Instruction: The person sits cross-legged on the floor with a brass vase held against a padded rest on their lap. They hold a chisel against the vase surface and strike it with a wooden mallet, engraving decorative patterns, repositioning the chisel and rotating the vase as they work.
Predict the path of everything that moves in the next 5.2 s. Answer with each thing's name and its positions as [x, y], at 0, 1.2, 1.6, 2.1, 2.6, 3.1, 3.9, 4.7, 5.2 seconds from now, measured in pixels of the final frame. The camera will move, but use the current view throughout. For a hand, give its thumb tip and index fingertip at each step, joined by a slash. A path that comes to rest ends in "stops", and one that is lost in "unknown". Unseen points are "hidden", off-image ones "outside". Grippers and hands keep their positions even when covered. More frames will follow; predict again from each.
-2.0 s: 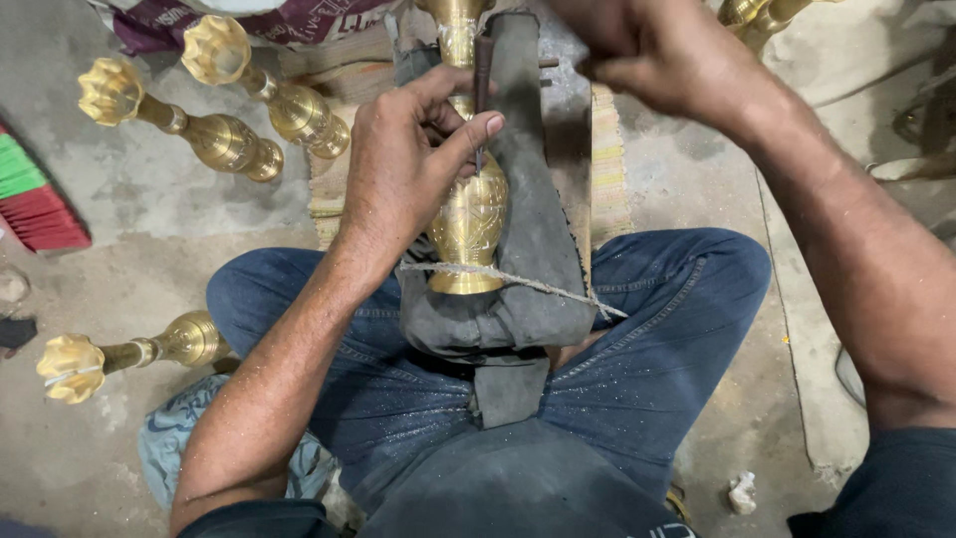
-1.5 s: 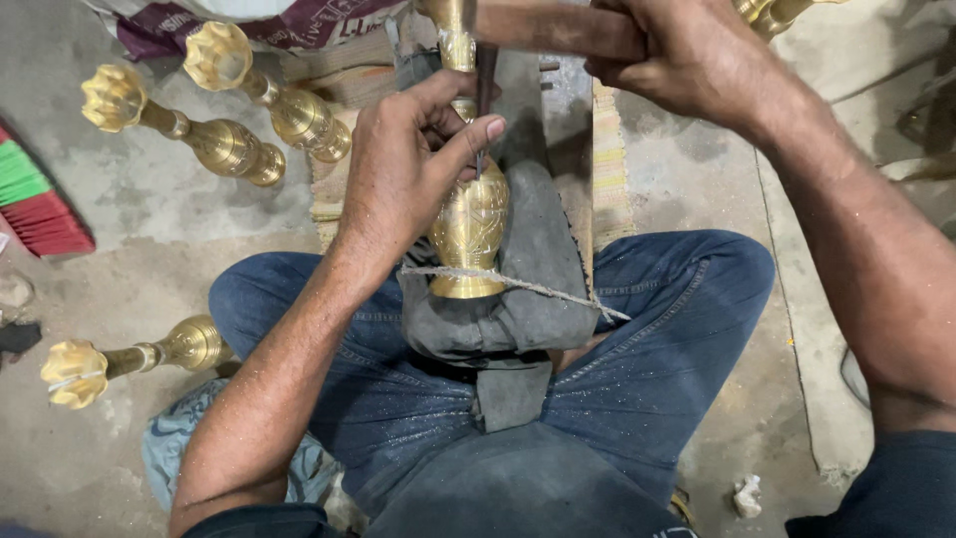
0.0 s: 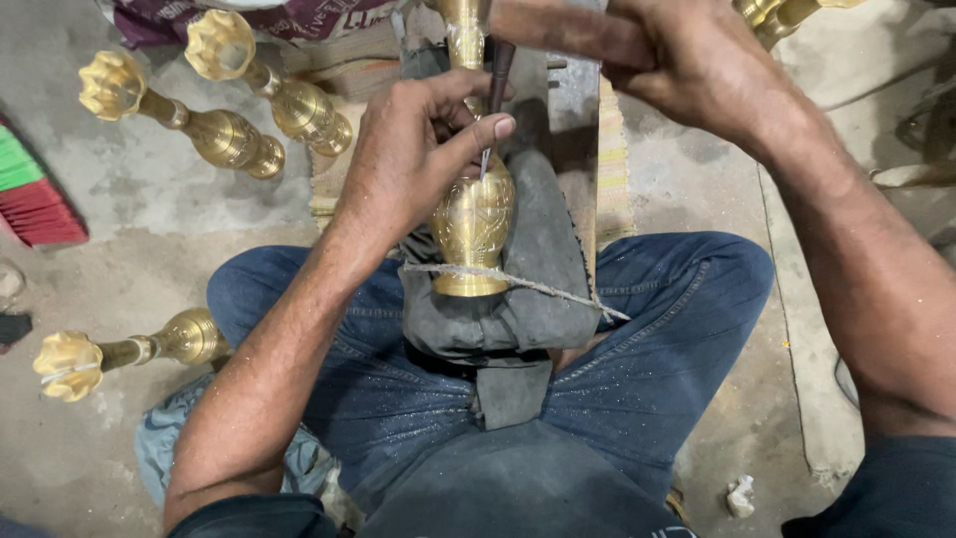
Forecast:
wooden block mallet: [580, 33] [575, 37] [579, 35] [601, 27] [580, 35] [638, 30] [593, 15] [610, 9] [615, 15]
right hand: [607, 72]/[615, 35] [601, 79]/[625, 51] [606, 73]/[626, 32] [617, 69]/[621, 46] [610, 76]/[621, 46] [605, 82]/[627, 55] [598, 71]/outside [608, 73]/[622, 42] [602, 76]/[622, 41]

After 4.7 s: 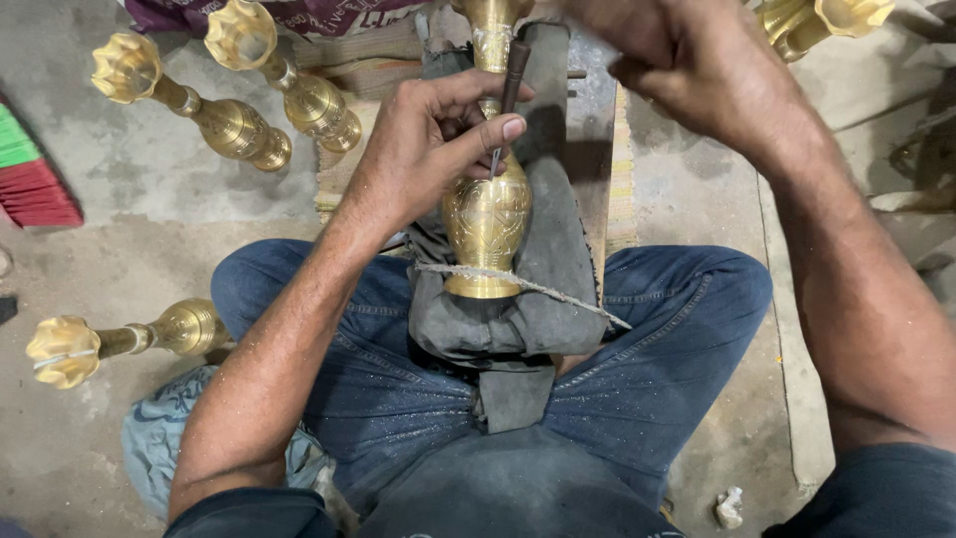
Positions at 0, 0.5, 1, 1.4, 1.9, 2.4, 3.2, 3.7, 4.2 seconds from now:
wooden block mallet: [627, 24] [632, 30] [585, 38] [583, 41] [598, 21] [637, 14] [653, 20] [635, 25] [604, 26]
right hand: [622, 86]/[637, 57] [616, 89]/[637, 56] [619, 85]/[637, 52] [619, 84]/[645, 56] [625, 84]/[638, 45] [624, 82]/[636, 40] [632, 81]/[663, 56] [624, 82]/[651, 59] [626, 84]/[643, 49]

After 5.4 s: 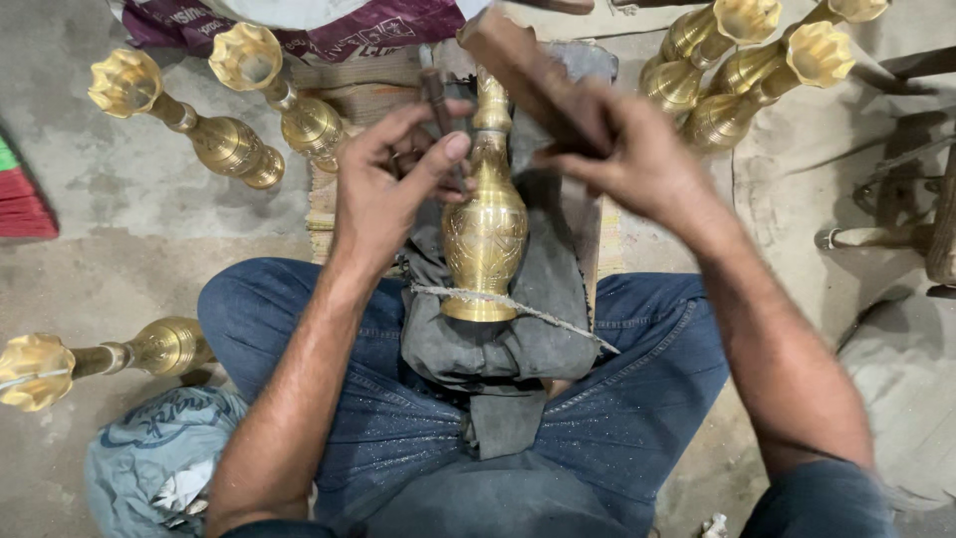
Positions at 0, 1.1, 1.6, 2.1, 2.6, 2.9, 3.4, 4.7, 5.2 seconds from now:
dark metal chisel: [447, 131] [386, 188] [386, 189] [385, 189] [386, 189] [385, 190] [386, 189] [386, 186] [472, 184]
wooden block mallet: [539, 84] [495, 155] [497, 158] [495, 160] [496, 160] [496, 161] [498, 160] [498, 155] [520, 121]
left hand: [456, 144]/[459, 107] [398, 170]/[386, 146] [399, 173]/[389, 150] [397, 174]/[388, 152] [398, 178]/[389, 157] [398, 178]/[389, 157] [398, 177]/[390, 157] [400, 173]/[391, 150] [481, 204]/[469, 155]
right hand: [549, 166]/[575, 123] [479, 218]/[525, 154] [479, 222]/[524, 157] [480, 219]/[525, 157] [479, 222]/[523, 159] [480, 222]/[523, 159] [482, 222]/[524, 160] [485, 217]/[524, 159] [522, 192]/[564, 146]

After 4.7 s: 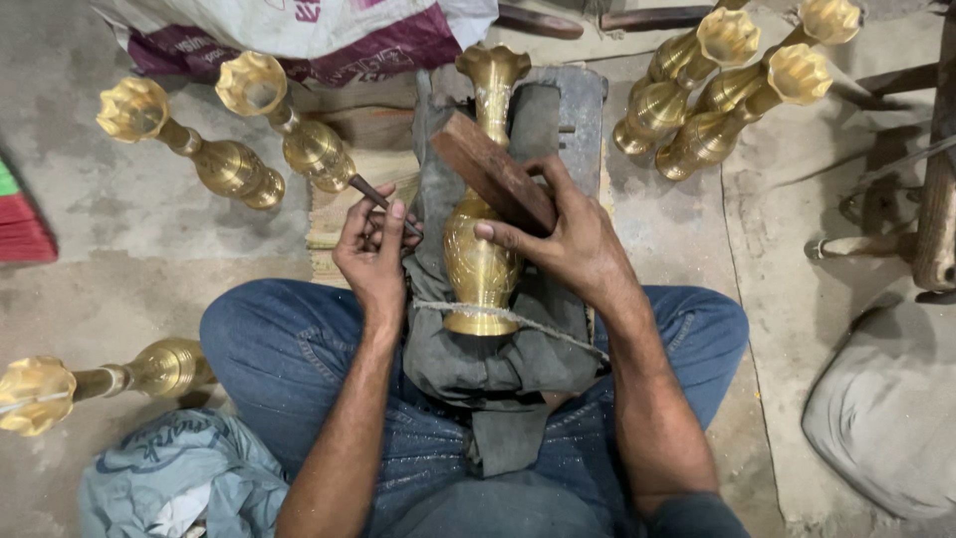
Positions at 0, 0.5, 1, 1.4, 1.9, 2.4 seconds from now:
dark metal chisel: [385, 205] [470, 201] [447, 224] [474, 222] [428, 205] [491, 231]
wooden block mallet: [494, 173] [515, 141] [539, 161] [519, 166] [477, 178] [560, 189]
engraved brass vase: [484, 209] [489, 213] [487, 210] [490, 212] [480, 223] [482, 230]
left hand: [399, 192]/[389, 171] [480, 220]/[467, 174] [464, 233]/[449, 191] [484, 227]/[465, 181] [449, 210]/[433, 170] [502, 250]/[496, 209]
right hand: [483, 233]/[520, 177] [519, 209]/[558, 164] [527, 218]/[565, 200] [505, 232]/[538, 168] [476, 253]/[513, 176] [601, 220]/[608, 172]

